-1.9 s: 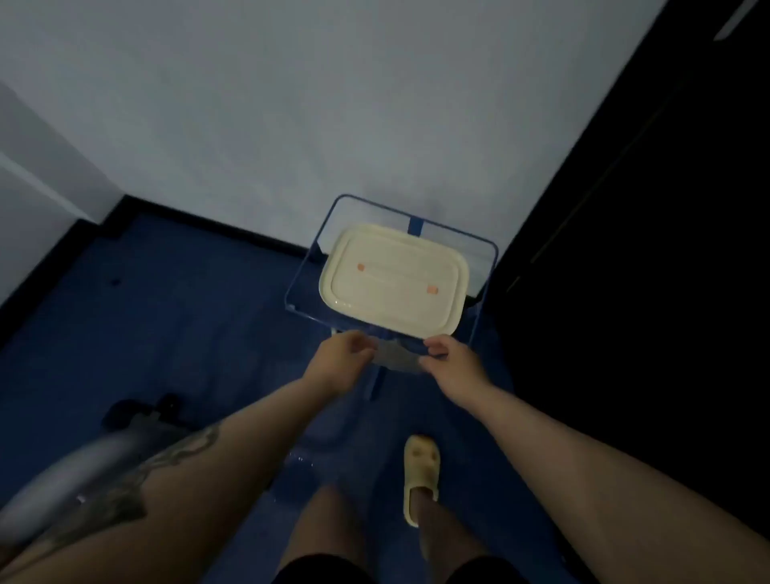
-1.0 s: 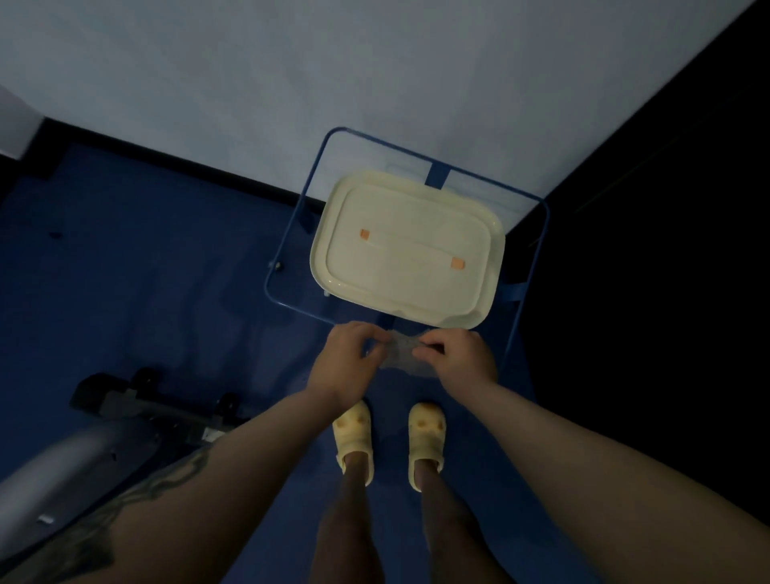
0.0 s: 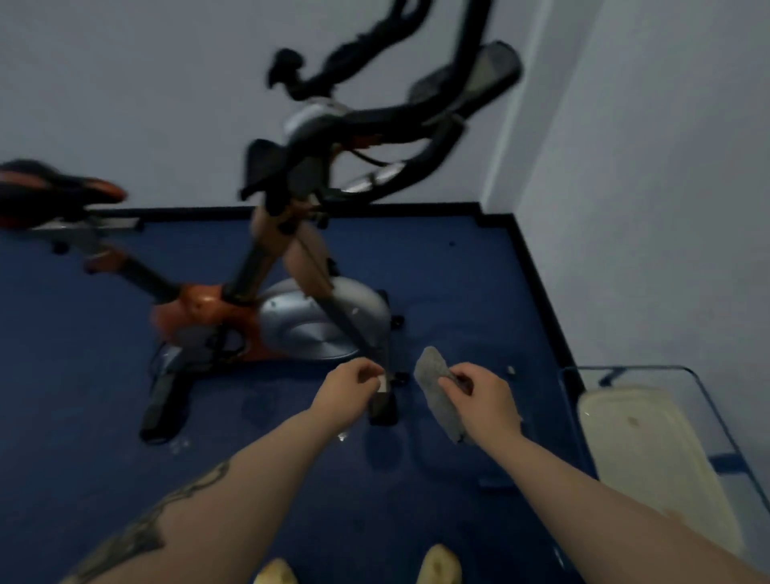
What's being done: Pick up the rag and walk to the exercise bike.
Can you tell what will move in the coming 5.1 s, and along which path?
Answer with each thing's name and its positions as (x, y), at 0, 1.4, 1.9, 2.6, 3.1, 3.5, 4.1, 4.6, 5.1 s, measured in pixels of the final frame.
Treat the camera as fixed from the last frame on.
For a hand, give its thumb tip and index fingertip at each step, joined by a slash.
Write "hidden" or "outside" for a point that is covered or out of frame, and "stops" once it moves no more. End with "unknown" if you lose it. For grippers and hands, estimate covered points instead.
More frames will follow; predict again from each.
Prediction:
gray rag: (437, 390) outside outside outside (5, 154) (49, 130) (129, 120) (183, 92) (213, 91)
left hand: (374, 380)/(382, 374) outside outside outside outside/(6, 140) (61, 123)/(65, 125) (142, 104)/(140, 104) (213, 77)/(215, 82) (239, 81)/(236, 81)
right hand: (440, 378)/(443, 383) outside outside outside (10, 149)/(10, 154) (53, 128)/(50, 131) (131, 118)/(131, 121) (182, 88)/(183, 91) (211, 87)/(213, 89)

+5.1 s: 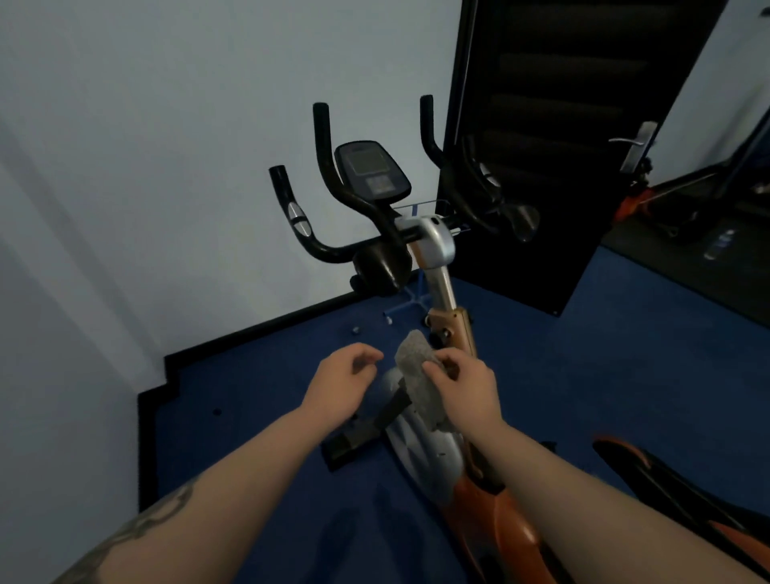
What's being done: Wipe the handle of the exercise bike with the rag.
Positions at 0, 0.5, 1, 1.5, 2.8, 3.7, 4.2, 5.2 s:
gray rag: (420, 377) (396, 283) (370, 242) (366, 262) (391, 262) (394, 261) (386, 265) (392, 267)
left hand: (371, 365)/(385, 355) (331, 260)/(342, 250) (353, 255)/(361, 244) (354, 265)/(369, 254) (357, 248)/(365, 238) (357, 255)/(366, 252) stops
right hand: (427, 362)/(426, 363) (405, 252)/(406, 247) (371, 253)/(370, 242) (374, 269)/(365, 259) (385, 245)/(381, 238) (387, 241)/(393, 248) (374, 234)/(385, 243) (391, 233)/(395, 248)

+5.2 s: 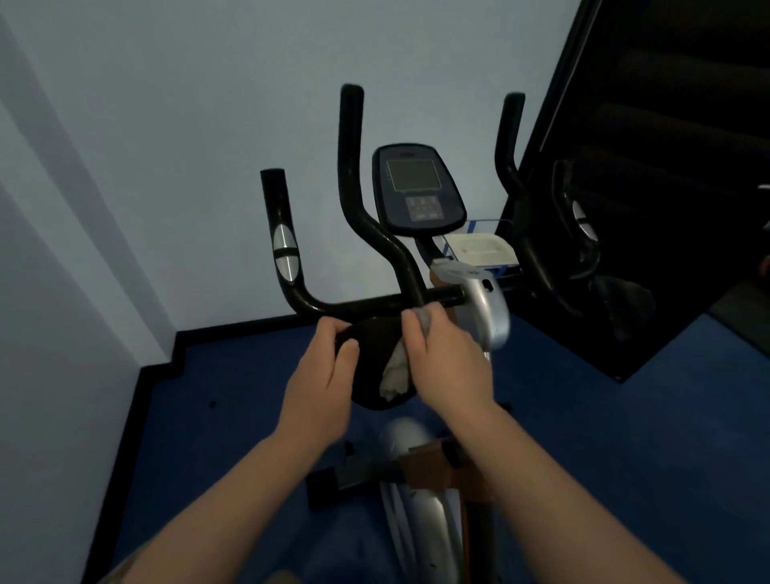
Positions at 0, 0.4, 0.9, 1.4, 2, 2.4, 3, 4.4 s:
gray rag: (399, 361) (433, 360) (424, 372) (395, 375) (430, 344) (404, 359) (384, 342) (412, 334)
left hand: (353, 339)/(363, 339) (354, 340)/(362, 343) (354, 342)/(361, 343) (355, 343)/(359, 343) (352, 340)/(360, 340) (354, 340)/(362, 342) (353, 340)/(365, 349) (354, 347)/(363, 356)
right hand: (409, 309)/(414, 328) (441, 331)/(433, 324) (448, 314)/(428, 334) (420, 320)/(412, 330) (456, 299)/(442, 317) (397, 306)/(395, 316) (373, 304)/(369, 315) (411, 308)/(416, 292)

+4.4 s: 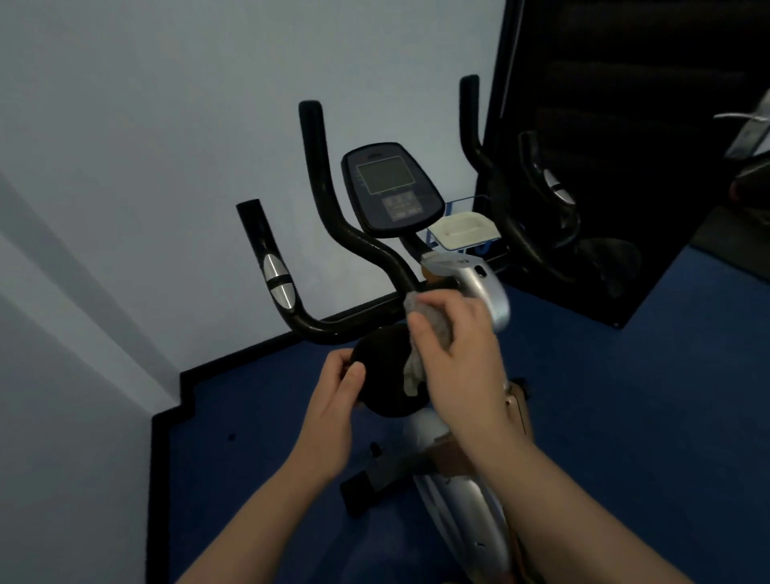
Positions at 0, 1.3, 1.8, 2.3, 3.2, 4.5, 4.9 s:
gray rag: (421, 337) (412, 359) (426, 366) (420, 379) (411, 339) (419, 358) (418, 346)
left hand: (367, 361)/(377, 366) (349, 349)/(377, 355) (364, 332)/(384, 353) (362, 334)/(385, 352) (366, 319)/(385, 343) (361, 325)/(377, 348) (360, 327)/(376, 353)
right hand: (415, 313)/(416, 296) (419, 345)/(405, 326) (445, 338)/(432, 329) (434, 350)/(427, 340) (413, 296)/(410, 295) (423, 308)/(416, 314) (420, 312)/(418, 312)

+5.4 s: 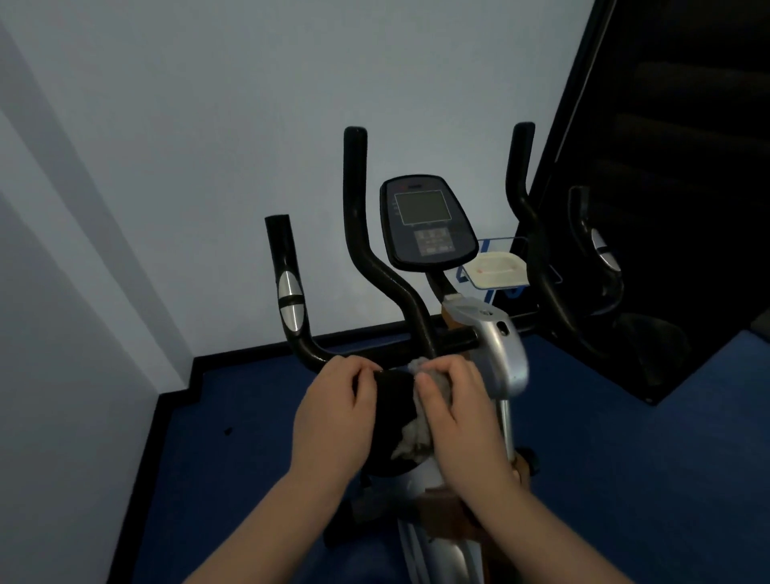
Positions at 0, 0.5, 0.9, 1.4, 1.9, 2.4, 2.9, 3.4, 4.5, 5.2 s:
gray rag: (419, 413) (406, 404) (414, 414) (413, 417) (402, 452) (399, 399) (366, 431) (435, 387) (430, 426) (419, 411)
left hand: (366, 368)/(386, 373) (363, 366)/(386, 374) (357, 377)/(385, 369) (356, 387)/(379, 370) (356, 389)/(384, 376) (347, 391)/(381, 373) (344, 396)/(374, 368) (389, 358)/(413, 364) (377, 350)/(401, 372) (369, 354)/(397, 370)
right hand: (420, 372)/(418, 373) (402, 355)/(400, 360) (408, 376)/(408, 378) (411, 363)/(409, 371) (438, 427)/(434, 421) (383, 412)/(404, 381) (357, 427)/(359, 401) (450, 377)/(445, 357) (429, 416)/(434, 401) (427, 387)/(429, 382)

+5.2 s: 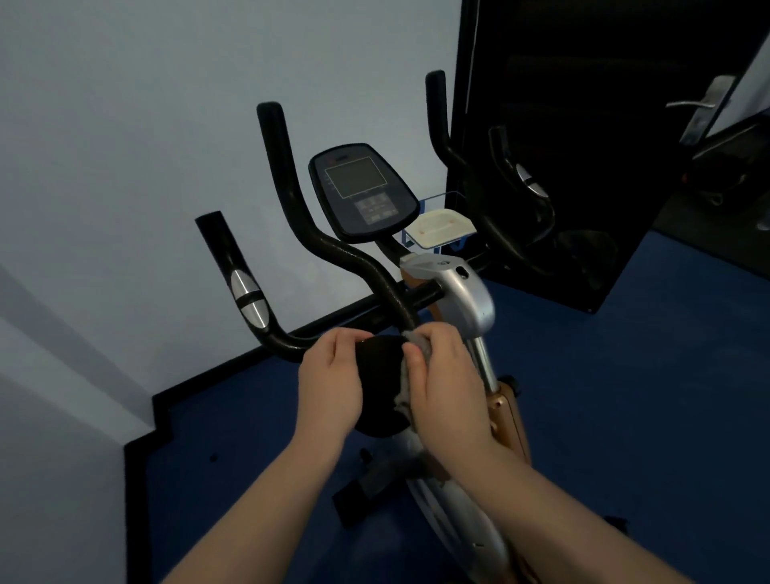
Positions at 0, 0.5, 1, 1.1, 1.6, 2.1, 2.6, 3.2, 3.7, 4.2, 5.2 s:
gray rag: (408, 367) (387, 341) (383, 342) (395, 347) (378, 339) (445, 306) (411, 310) (409, 311) (410, 310) (364, 267) (304, 237)
left hand: (345, 330)/(377, 336) (334, 349)/(364, 340) (328, 354)/(360, 348) (331, 355)/(364, 354) (325, 356)/(354, 388) (370, 290)/(383, 291) (384, 310)/(377, 328) (383, 319)/(378, 327) (375, 323)/(372, 319) (318, 268)/(325, 256) (276, 218)/(266, 234)
right hand: (410, 343)/(410, 339) (374, 334)/(361, 326) (367, 341)/(354, 330) (385, 351)/(368, 334) (371, 327)/(365, 330) (453, 283)/(440, 274) (403, 324)/(396, 297) (398, 315)/(398, 294) (404, 309)/(396, 288) (360, 260)/(350, 245) (295, 229)/(287, 221)

